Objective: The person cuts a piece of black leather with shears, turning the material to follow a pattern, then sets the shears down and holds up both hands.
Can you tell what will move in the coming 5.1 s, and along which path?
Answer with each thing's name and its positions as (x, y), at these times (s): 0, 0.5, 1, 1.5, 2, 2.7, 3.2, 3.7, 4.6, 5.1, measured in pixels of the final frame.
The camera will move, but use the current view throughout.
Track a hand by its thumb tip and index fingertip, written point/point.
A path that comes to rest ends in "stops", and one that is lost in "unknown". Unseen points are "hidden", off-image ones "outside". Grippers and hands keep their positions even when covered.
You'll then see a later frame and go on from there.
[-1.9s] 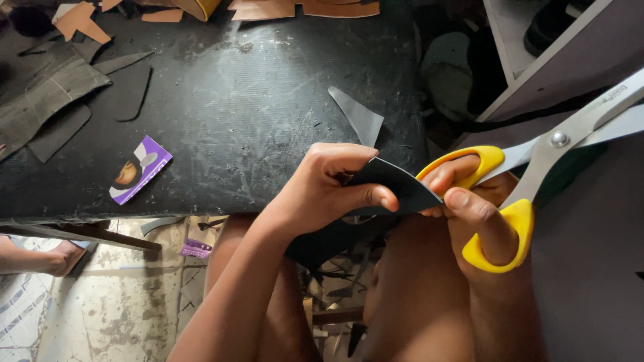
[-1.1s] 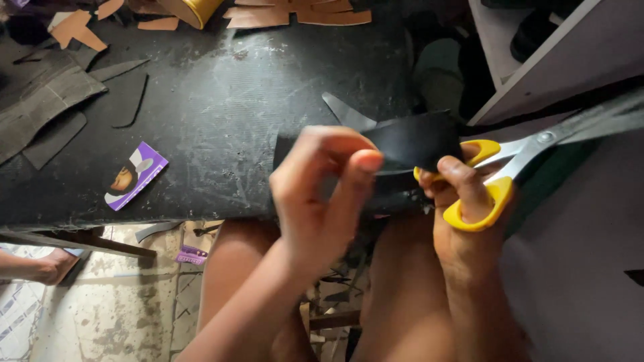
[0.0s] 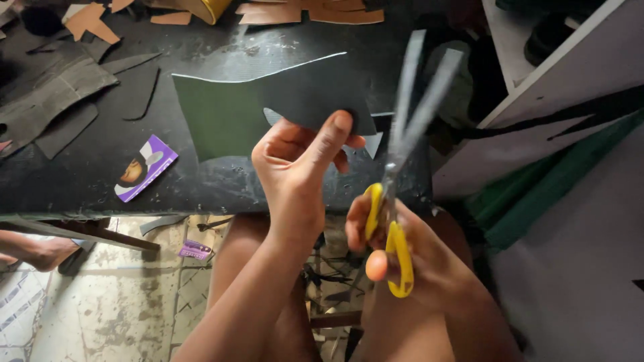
yellow-handled shears: (390, 171) (375, 179) (372, 182) (372, 182) (372, 184) (372, 186) (423, 156) (464, 138) (464, 138) (378, 183)
black leather piece with slot: (277, 101) (271, 94) (274, 94) (276, 94) (279, 93) (282, 92) (279, 83) (301, 70) (347, 69) (314, 59)
left hand: (341, 118)/(342, 119) (338, 123)/(336, 120) (340, 122)/(338, 119) (344, 123)/(341, 120) (348, 125)/(344, 123) (348, 123)/(345, 122) (347, 128)/(342, 113) (362, 159)/(368, 125) (351, 125)/(343, 91) (328, 114)/(310, 70)
right hand: (373, 263)/(355, 217) (393, 254)/(360, 246) (393, 253)/(364, 257) (390, 249)/(365, 259) (381, 243)/(371, 262) (374, 250)/(375, 266) (396, 221)/(387, 216) (425, 196)/(393, 185) (399, 190)/(399, 184) (361, 279)/(341, 218)

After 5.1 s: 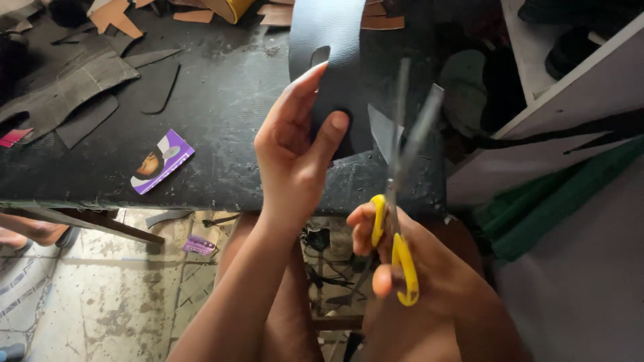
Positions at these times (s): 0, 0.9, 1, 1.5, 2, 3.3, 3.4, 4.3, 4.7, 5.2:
yellow-handled shears: (391, 185) (379, 181) (381, 181) (382, 184) (382, 188) (386, 192) stops
black leather piece with slot: (334, 60) (345, 68) (349, 68) (352, 69) (352, 69) (361, 72) stops
left hand: (346, 114)/(329, 71) (358, 122)/(342, 84) (360, 124)/(345, 83) (362, 126)/(348, 85) (362, 129)/(349, 87) (367, 133)/(355, 87) stops
right hand: (372, 280)/(352, 219) (393, 248)/(367, 249) (391, 247)/(370, 250) (386, 250)/(374, 255) (392, 264)/(367, 248) (401, 250)/(383, 269) (407, 255)/(382, 270) (391, 260)/(368, 252) (399, 259)/(381, 267) (393, 252)/(379, 263)

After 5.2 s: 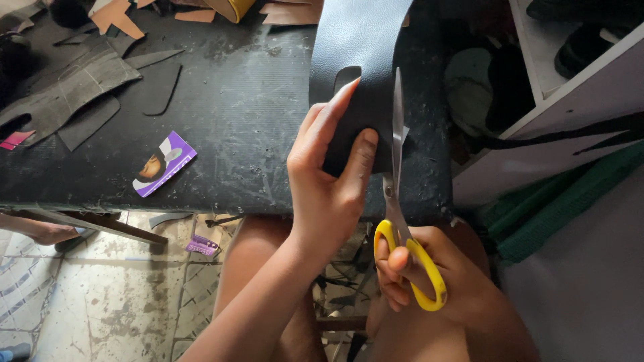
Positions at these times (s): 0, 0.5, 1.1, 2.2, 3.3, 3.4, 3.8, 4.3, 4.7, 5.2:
yellow-handled shears: (390, 191) (390, 191) (388, 192) (526, 148) (473, 136) (439, 147) (384, 183) (373, 196) stops
black leather piece with slot: (363, 66) (362, 67) (366, 69) (435, 144) (341, 86) (315, 81) (294, 79) (291, 82) (293, 83) (298, 86)
left hand: (371, 134)/(357, 89) (368, 134)/(358, 91) (368, 134)/(361, 85) (389, 148)/(395, 143) (374, 139)/(329, 95) (348, 122)/(296, 75) (333, 113)/(266, 58) (334, 114)/(272, 72) (337, 114)/(276, 72) (338, 118)/(270, 62)
right hand: (395, 252)/(381, 264) (392, 250)/(384, 263) (416, 266)/(386, 273) (445, 184)/(452, 172) (411, 186)/(410, 182) (414, 211)/(400, 187) (397, 261)/(364, 240) (384, 263)/(364, 257) (383, 258)/(374, 266) (384, 258)/(380, 272)

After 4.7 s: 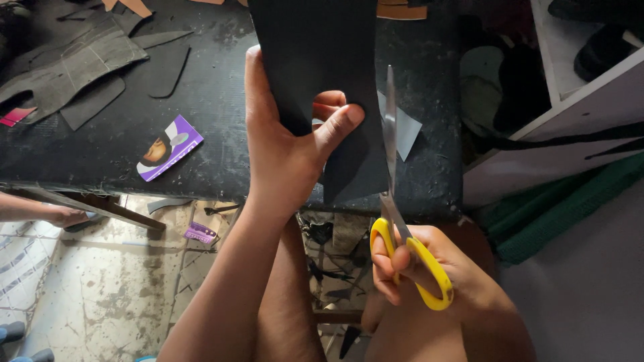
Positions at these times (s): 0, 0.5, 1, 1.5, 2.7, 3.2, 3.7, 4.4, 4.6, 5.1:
yellow-handled shears: (387, 196) (388, 199) (387, 201) (386, 201) (385, 200) (390, 196) (453, 179) (494, 151) (470, 161) (417, 174)
black leather piece with slot: (319, 72) (322, 75) (322, 77) (321, 78) (316, 76) (321, 77) (338, 78) (347, 94) (350, 97) (354, 101)
left hand: (362, 107)/(302, 60) (361, 111)/(296, 49) (362, 111)/(303, 60) (358, 114)/(300, 60) (357, 111)/(297, 63) (359, 114)/(298, 63) (370, 121)/(318, 67) (347, 112)/(343, 81) (346, 111)/(336, 62) (353, 115)/(340, 65)
right hand: (397, 258)/(383, 265) (397, 258)/(390, 272) (386, 260)/(386, 270) (388, 259)/(387, 267) (381, 261)/(381, 265) (383, 249)/(383, 260) (416, 218)/(392, 199) (423, 208)/(427, 188) (422, 221)/(416, 201) (423, 262)/(391, 235)

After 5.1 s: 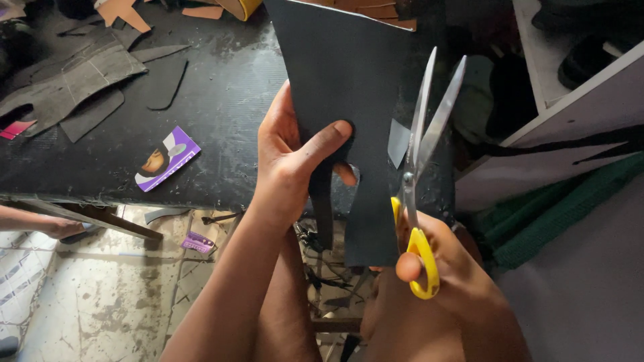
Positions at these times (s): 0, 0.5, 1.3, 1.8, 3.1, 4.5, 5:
yellow-handled shears: (410, 179) (401, 190) (415, 170) (486, 150) (556, 162) (393, 178) (393, 179)
black leather piece with slot: (347, 111) (361, 115) (363, 116) (393, 145) (410, 136) (307, 116) (309, 116)
left hand: (347, 124)/(333, 76) (362, 130)/(349, 85) (363, 134)/(351, 86) (379, 174)/(378, 120) (441, 173)/(418, 207) (363, 131)/(373, 130) (365, 131)/(377, 139)
right hand: (417, 264)/(387, 239) (402, 264)/(364, 242) (410, 234)/(399, 240) (447, 195)/(419, 199) (475, 179)/(487, 173) (403, 233)/(368, 247) (399, 231)/(372, 249)

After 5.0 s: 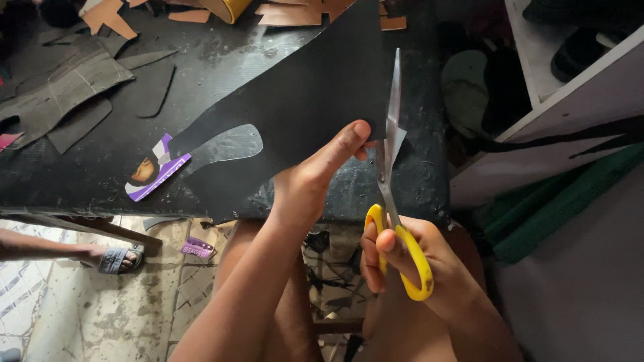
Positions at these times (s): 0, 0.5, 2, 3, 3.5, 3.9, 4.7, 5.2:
yellow-handled shears: (384, 179) (390, 180) (399, 177) stops
black leather piece with slot: (297, 118) (294, 116) (311, 125) (318, 126) stops
left hand: (354, 130)/(368, 138) (352, 129)/(362, 135) (380, 147)/(379, 159) (384, 154)/(383, 151) (386, 154)/(382, 149) (387, 152)/(386, 150) (386, 172)/(392, 150) (385, 155)/(388, 153)
right hand: (392, 233)/(367, 251) (392, 256)/(363, 243) (415, 243)/(368, 238) (421, 245)/(376, 243) (424, 250)/(375, 245) (422, 253)/(383, 263) (418, 243)/(391, 264) (409, 237)/(392, 265)

